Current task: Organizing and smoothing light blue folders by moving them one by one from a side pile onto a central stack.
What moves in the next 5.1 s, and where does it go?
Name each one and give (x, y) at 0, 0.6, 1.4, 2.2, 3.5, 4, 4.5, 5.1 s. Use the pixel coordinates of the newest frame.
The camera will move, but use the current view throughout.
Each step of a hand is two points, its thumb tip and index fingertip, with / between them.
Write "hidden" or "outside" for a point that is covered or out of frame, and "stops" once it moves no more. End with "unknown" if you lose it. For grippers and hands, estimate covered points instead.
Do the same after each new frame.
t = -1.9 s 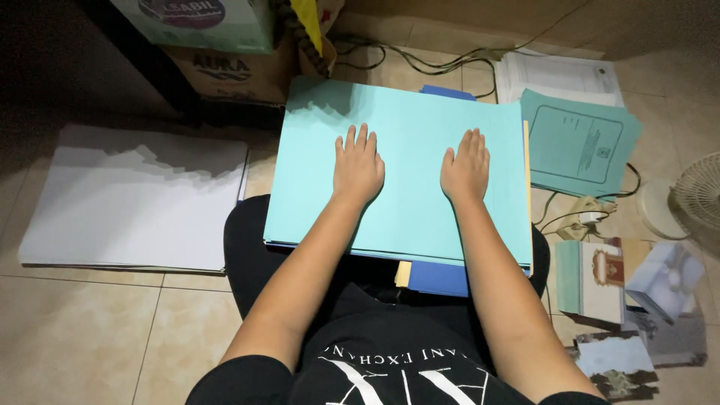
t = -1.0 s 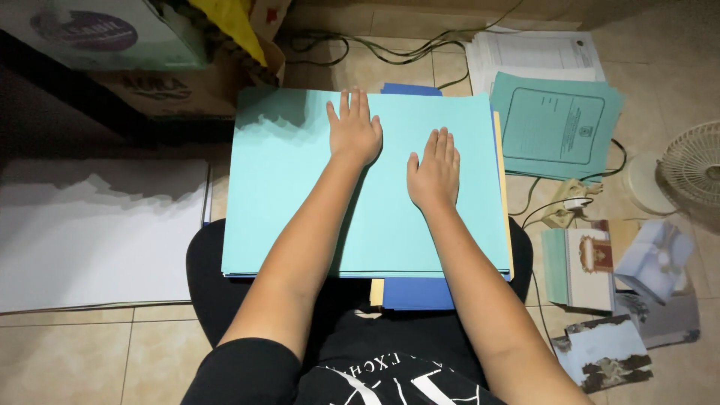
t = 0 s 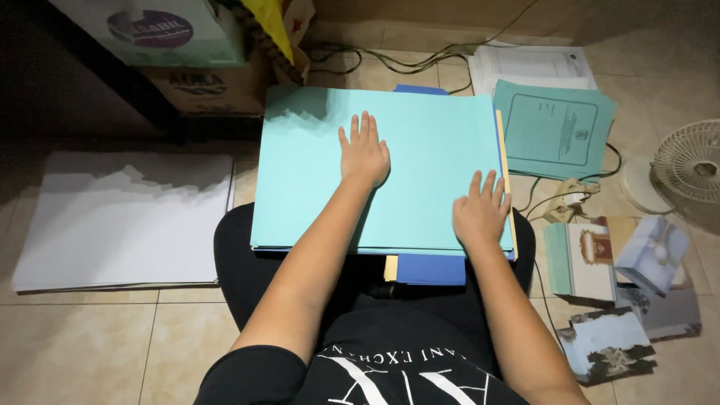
right hand: (464, 199)/(478, 176) (476, 218)/(477, 183) (464, 197)/(477, 174) (451, 184)/(469, 162) (446, 158)/(467, 137) (445, 145)/(467, 127) (444, 149)/(466, 131) (444, 136)/(464, 120)

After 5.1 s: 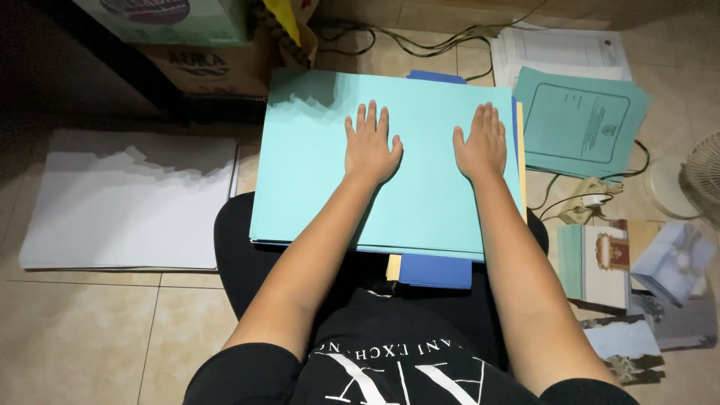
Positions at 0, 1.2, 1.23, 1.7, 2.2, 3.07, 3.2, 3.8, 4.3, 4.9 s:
left hand: (398, 138)/(385, 113) (396, 137)/(384, 113) (396, 137)/(384, 113) (395, 138)/(383, 113) (396, 137)/(383, 113) (395, 136)/(383, 112) (395, 136)/(383, 112) (403, 151)/(391, 122) (414, 179)/(405, 145) (421, 111)/(402, 80)
right hand: (458, 128)/(481, 110) (462, 118)/(487, 102) (462, 119)/(487, 103) (461, 128)/(486, 112) (462, 118)/(488, 103) (460, 125)/(486, 110) (461, 125)/(486, 109) (457, 155)/(483, 137) (458, 155)/(483, 137) (457, 152)/(482, 131)

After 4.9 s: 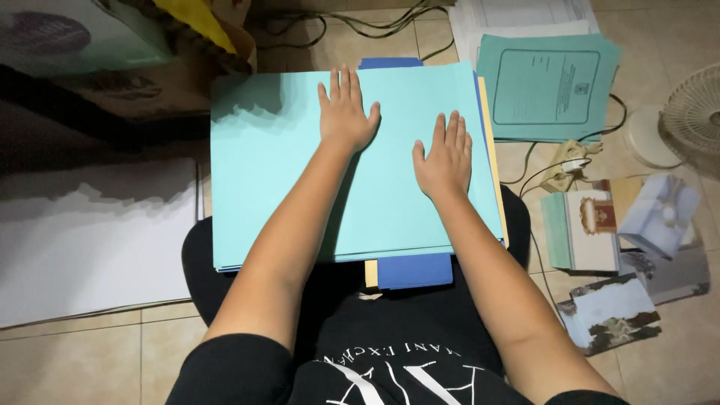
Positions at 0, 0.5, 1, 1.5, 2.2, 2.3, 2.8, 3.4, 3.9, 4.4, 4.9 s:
light blue folder with printed cover: (546, 88) (546, 88) (546, 88) (548, 79) (545, 82) (546, 77) (555, 87) (605, 66) (528, 131) (410, 169) (414, 159)
left hand: (377, 103)/(352, 72) (409, 172)/(391, 135) (395, 112)/(368, 81) (389, 106)/(368, 79) (394, 105)/(373, 78) (393, 105)/(373, 78) (389, 104)/(369, 77) (390, 111)/(369, 84) (337, 183)/(342, 160) (338, 193)/(338, 167) (349, 198)/(340, 167)
right hand: (420, 142)/(443, 115) (423, 146)/(443, 123) (479, 208)/(475, 189) (503, 127)/(490, 128) (501, 130)/(494, 128) (503, 124)/(496, 125) (519, 130)/(517, 132) (528, 151)/(536, 136) (499, 225)/(497, 235) (487, 239)/(487, 199) (487, 236)/(492, 200)

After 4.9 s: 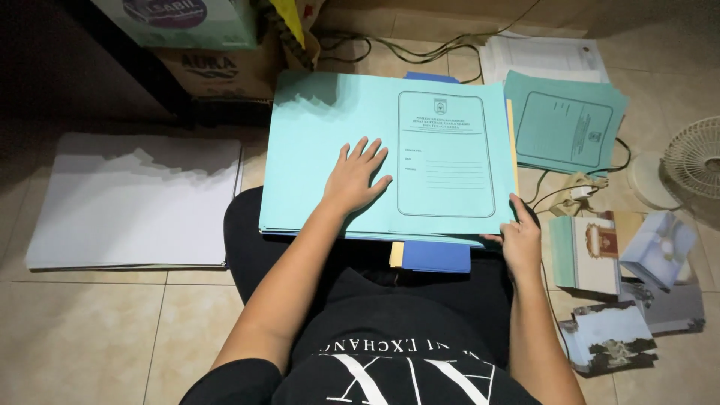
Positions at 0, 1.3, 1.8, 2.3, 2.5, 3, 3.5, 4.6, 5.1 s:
light blue folder with printed cover: (448, 155) (446, 154) (447, 154) (449, 154) (448, 155) (447, 156) (442, 156) (393, 155) (395, 156)
left hand: (391, 177)/(385, 152) (393, 180)/(390, 154) (393, 182)/(390, 155) (394, 182)/(391, 156) (394, 182)/(391, 156) (393, 182)/(391, 156) (392, 183)/(390, 156) (268, 185)/(275, 164) (395, 163)/(398, 143)
right hand: (507, 230)/(514, 199) (500, 225)/(506, 204) (490, 222)/(508, 202) (482, 223)/(510, 200) (484, 220)/(506, 202) (477, 221)/(499, 199) (502, 199)/(508, 180) (378, 219)/(388, 183) (395, 206)/(394, 180)

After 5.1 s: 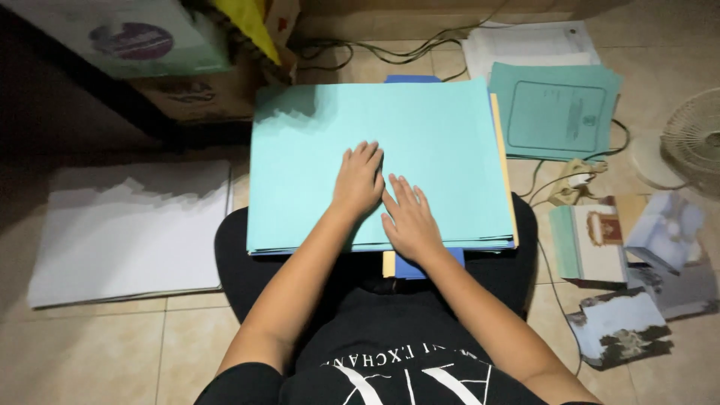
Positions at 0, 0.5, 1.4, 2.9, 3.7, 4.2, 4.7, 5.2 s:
left hand: (380, 172)/(382, 151) (382, 138)/(372, 117) (378, 144)/(369, 121) (377, 145)/(366, 124) (366, 141)/(363, 124) (360, 140)/(359, 125) (365, 139)/(363, 129) (396, 192)/(395, 167)
right hand: (383, 216)/(380, 189) (390, 213)/(388, 185) (443, 158)/(471, 140) (442, 113)/(461, 93) (379, 173)/(388, 140) (367, 113)/(366, 89) (448, 110)/(469, 92) (442, 131)/(459, 113)

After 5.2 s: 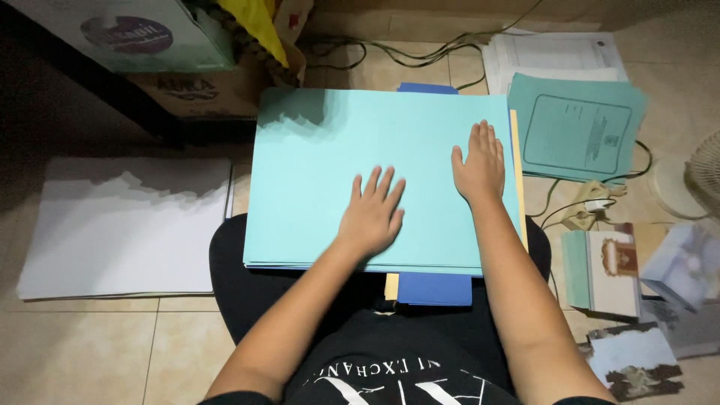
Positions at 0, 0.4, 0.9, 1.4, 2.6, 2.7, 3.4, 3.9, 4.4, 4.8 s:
left hand: (402, 211)/(403, 183) (396, 188)/(396, 162) (396, 121)/(384, 93) (380, 149)/(377, 129) (301, 199)/(271, 190) (296, 203)/(267, 195) (370, 187)/(363, 168) (376, 184)/(375, 161) (365, 178)/(361, 154) (368, 175)/(362, 151)
right hand: (456, 147)/(476, 129) (457, 146)/(476, 127) (461, 143)/(479, 122) (414, 160)/(433, 136) (491, 196)/(511, 198) (487, 198)/(509, 195) (486, 192)/(506, 190) (489, 200)/(515, 180) (370, 150)/(371, 123) (449, 138)/(470, 119)

